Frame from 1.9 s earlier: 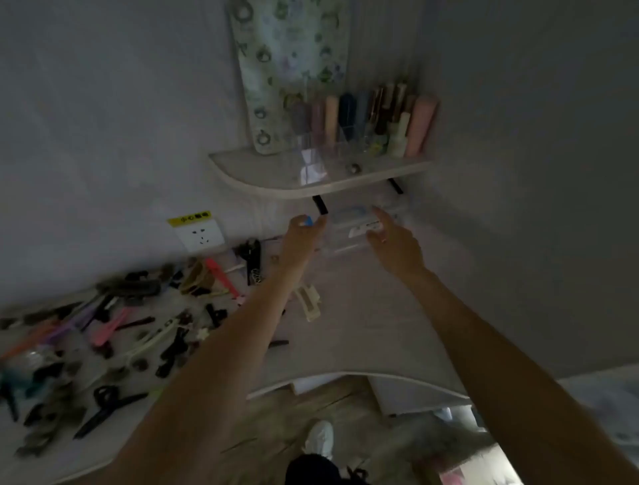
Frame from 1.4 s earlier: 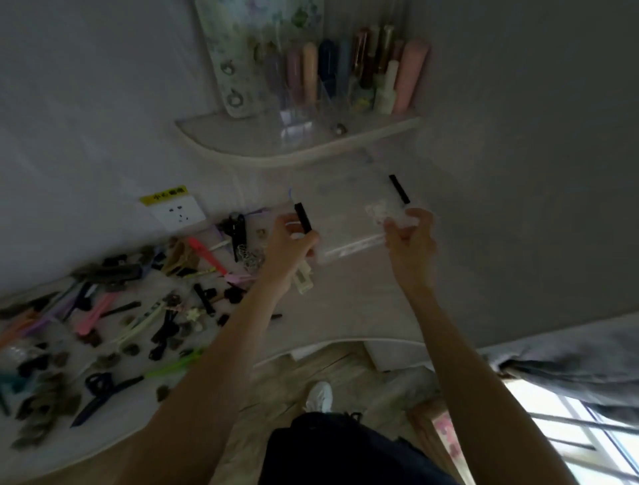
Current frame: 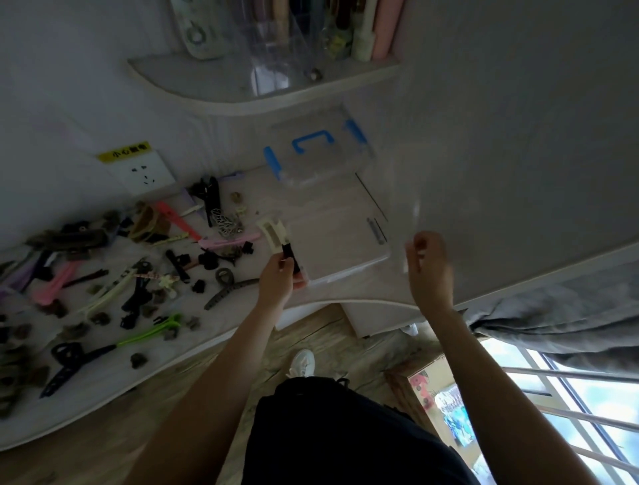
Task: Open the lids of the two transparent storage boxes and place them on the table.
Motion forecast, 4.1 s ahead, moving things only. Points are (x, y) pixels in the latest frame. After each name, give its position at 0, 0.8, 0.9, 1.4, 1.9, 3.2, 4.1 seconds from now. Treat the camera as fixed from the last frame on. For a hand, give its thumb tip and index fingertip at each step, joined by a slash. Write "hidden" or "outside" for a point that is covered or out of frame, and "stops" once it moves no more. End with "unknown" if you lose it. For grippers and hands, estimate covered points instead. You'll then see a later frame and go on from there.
clear box with black latches: (334, 243) (356, 238) stops
clear box with blue latches: (318, 158) (318, 158) (310, 151) (290, 178) (291, 181) (316, 180) (314, 185)
clear lid with blue handle: (313, 144) (313, 144) (313, 143) (297, 170) (297, 171) (376, 155) (372, 152)
left hand: (287, 258)/(296, 261) (280, 164)/(264, 170) (287, 166)/(272, 165) (249, 197)/(254, 196) (251, 196)/(256, 193) (273, 196)/(280, 195) (170, 343)/(87, 342)
right hand: (410, 245)/(414, 243) (325, 198)/(325, 176) (318, 190)/(313, 163) (317, 171)/(334, 158) (294, 220)/(286, 203) (393, 179)/(397, 163) (237, 304)/(242, 239)

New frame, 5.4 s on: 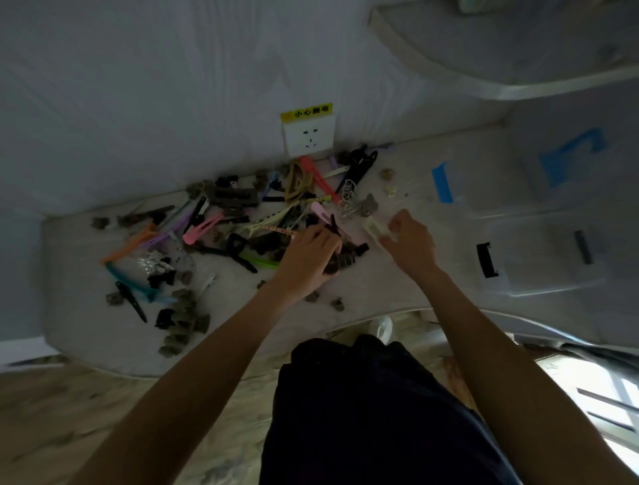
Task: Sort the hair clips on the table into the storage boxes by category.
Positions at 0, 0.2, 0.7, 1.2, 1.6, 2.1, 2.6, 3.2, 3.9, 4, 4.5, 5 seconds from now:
brown arched claw clip: (344, 257) (342, 224) (472, 167) (469, 187) (461, 198) stops
cream rectangular claw clip: (376, 232) (399, 242) (524, 179) (519, 171) (475, 194) (473, 199) stops
tan large claw clip: (297, 181) (297, 181) (297, 181) (297, 181) (297, 181) (297, 181) (297, 176) (285, 188) (475, 153) (503, 150) (484, 190) (483, 184)
black looped claw clip: (356, 166) (356, 166) (356, 166) (356, 166) (356, 166) (356, 166) (360, 177) (371, 160) (546, 167) (577, 170) (551, 166) (523, 177)
left hand: (338, 273)/(334, 251) (349, 231)/(339, 208) (481, 176)/(474, 161) (490, 180)/(459, 170) (452, 175)/(455, 166) (299, 212)/(283, 191) (315, 179)/(285, 160) (303, 192)/(278, 169) (502, 169)/(478, 134) (537, 168)/(516, 133) (490, 186)/(480, 180) (469, 187)/(473, 178)
right hand: (378, 236)/(392, 231) (398, 242)/(411, 228) (524, 181)/(534, 164) (518, 176)/(527, 157) (481, 190)/(477, 169) (365, 182)/(348, 146) (376, 184)/(363, 165) (369, 188)/(358, 159) (563, 174)/(581, 161) (600, 177)/(609, 175) (563, 165)/(585, 158) (533, 171)/(535, 161)

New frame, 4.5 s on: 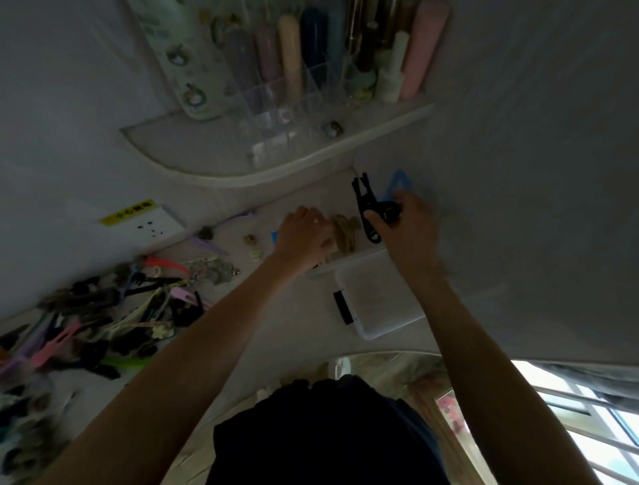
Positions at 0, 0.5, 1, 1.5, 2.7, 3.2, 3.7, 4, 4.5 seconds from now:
black looped claw clip: (371, 208) (360, 219) (357, 225) (357, 225) (357, 225) (357, 225) (357, 225) hidden hidden
dark rectangular claw clip: (92, 299) (92, 299) (92, 299) (98, 301) (329, 219) (312, 220) stops
silver metal claw clip: (213, 270) (213, 270) (213, 270) (208, 286) (367, 205) (335, 244) (344, 243) (344, 243) hidden
olive wavy claw clip: (28, 448) (28, 448) (28, 448) (28, 448) (28, 448) (28, 448) (28, 448) (32, 451) (60, 398)
black looped claw clip: (90, 358) (90, 358) (90, 358) (90, 358) (90, 358) (90, 358) (90, 358) (89, 361) (99, 320)
left hand: (331, 235)/(327, 229) (304, 243)/(309, 233) (172, 293)/(162, 272) (97, 320)/(85, 292) (324, 216)/(329, 201) (294, 235)/(296, 215) (96, 405)/(75, 392) (58, 453)/outside (71, 412)/(48, 391)
right hand: (368, 210)/(390, 198) (358, 216)/(362, 205) (220, 288)/(203, 259) (210, 291)/(203, 278) (366, 209)/(367, 196) (347, 233)/(338, 228) (187, 350)/(173, 333) (104, 389)/(77, 363) (98, 341)/(94, 308)

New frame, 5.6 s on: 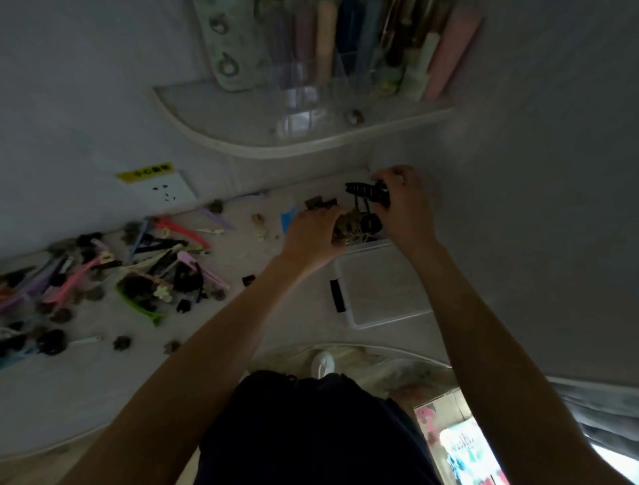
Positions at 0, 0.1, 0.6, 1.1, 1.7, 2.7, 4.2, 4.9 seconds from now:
olive wavy claw clip: (348, 226) (349, 224) (342, 234) (324, 236) stops
black looped claw clip: (368, 192) (361, 193) (344, 211) (350, 204) stops
bunch of green and cream long clips: (139, 305) (139, 305) (139, 305) (139, 305) (136, 305) (164, 248) (94, 263) (253, 261)
bunch of pink and red long clips: (201, 268) (201, 268) (201, 268) (201, 268) (189, 261) (204, 255) (190, 218) (374, 278)
left hand: (346, 239)/(344, 208) (350, 240)/(344, 209) (325, 240)/(328, 237) (302, 245)/(314, 237) (159, 302)/(121, 284) (152, 253)/(155, 242) (91, 272)/(89, 263) (253, 271)/(244, 276)
right hand: (379, 202)/(376, 177) (373, 201)/(365, 176) (352, 215)/(348, 196) (343, 224)/(339, 212) (190, 299)/(190, 264) (207, 260)/(208, 241) (191, 226)/(200, 211) (382, 291)/(389, 284)

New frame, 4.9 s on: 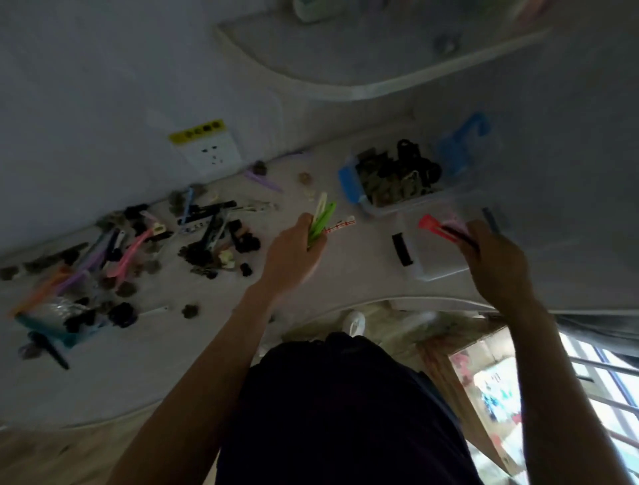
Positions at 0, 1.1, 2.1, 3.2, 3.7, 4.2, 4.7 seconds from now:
bunch of green and cream long clips: (323, 219) (435, 261) (443, 242) stops
bunch of pink and red long clips: (445, 229) (428, 240) (432, 226) stops
bunch of black and blue long clips: hidden hidden (211, 236) (217, 236) (174, 227) (183, 204) (191, 204)
bunch of black and pale long clips: hidden hidden (271, 192) (245, 203) (224, 228) (236, 235) (246, 194)
left hand: (326, 229)/(316, 235) (424, 236)/(426, 227) (211, 247)/(205, 239) (208, 242)/(202, 239) (167, 231)/(157, 224) (187, 214)/(171, 212) (183, 213)/(176, 216)
right hand: (460, 241)/(464, 233) (453, 235)/(444, 228) (268, 188)/(267, 189) (252, 207)/(256, 206) (231, 229)/(219, 226) (246, 221)/(232, 213) (248, 200)/(260, 199)

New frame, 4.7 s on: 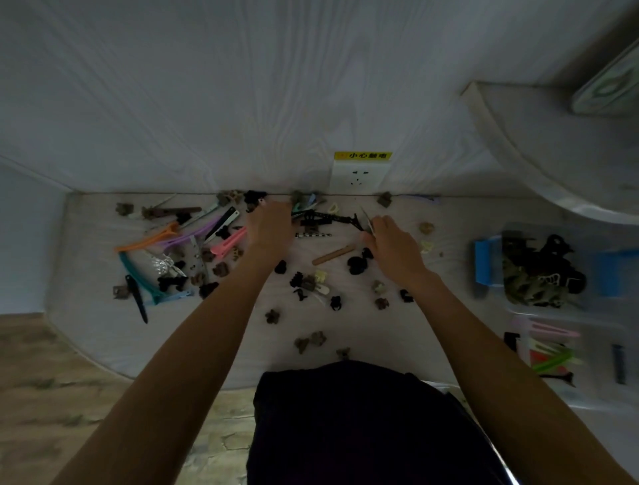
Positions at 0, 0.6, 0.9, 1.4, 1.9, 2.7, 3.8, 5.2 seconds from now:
bunch of black and blue long clips: (304, 208) (375, 256) (484, 309) (582, 334) (559, 371) hidden hidden hidden
bunch of black and pale long clips: (363, 223) (458, 272) (562, 350) (549, 350) hidden hidden hidden hidden
bunch of purple and black thin clips: (423, 197) (423, 197) (423, 197) (423, 197) (423, 197) (418, 193) (342, 222) (335, 232)
beaded thin hair clip: (313, 235) (313, 235) (313, 235) (313, 235) (313, 235) (313, 235) (313, 235) (308, 250)
left hand: (294, 216)/(284, 213) (376, 264)/(365, 261) (482, 319)/(470, 314) (574, 343)/(560, 324) (570, 356)/(568, 336) (329, 274)/(320, 231) (296, 242)/(296, 235) (297, 252)/(296, 238)
right hand: (365, 231)/(374, 232) (458, 284)/(460, 288) (581, 357)/(578, 341) (578, 376)/(544, 340) (617, 393)/(592, 374) (420, 222)/(420, 199) (349, 223)/(349, 221) (335, 239)/(348, 236)

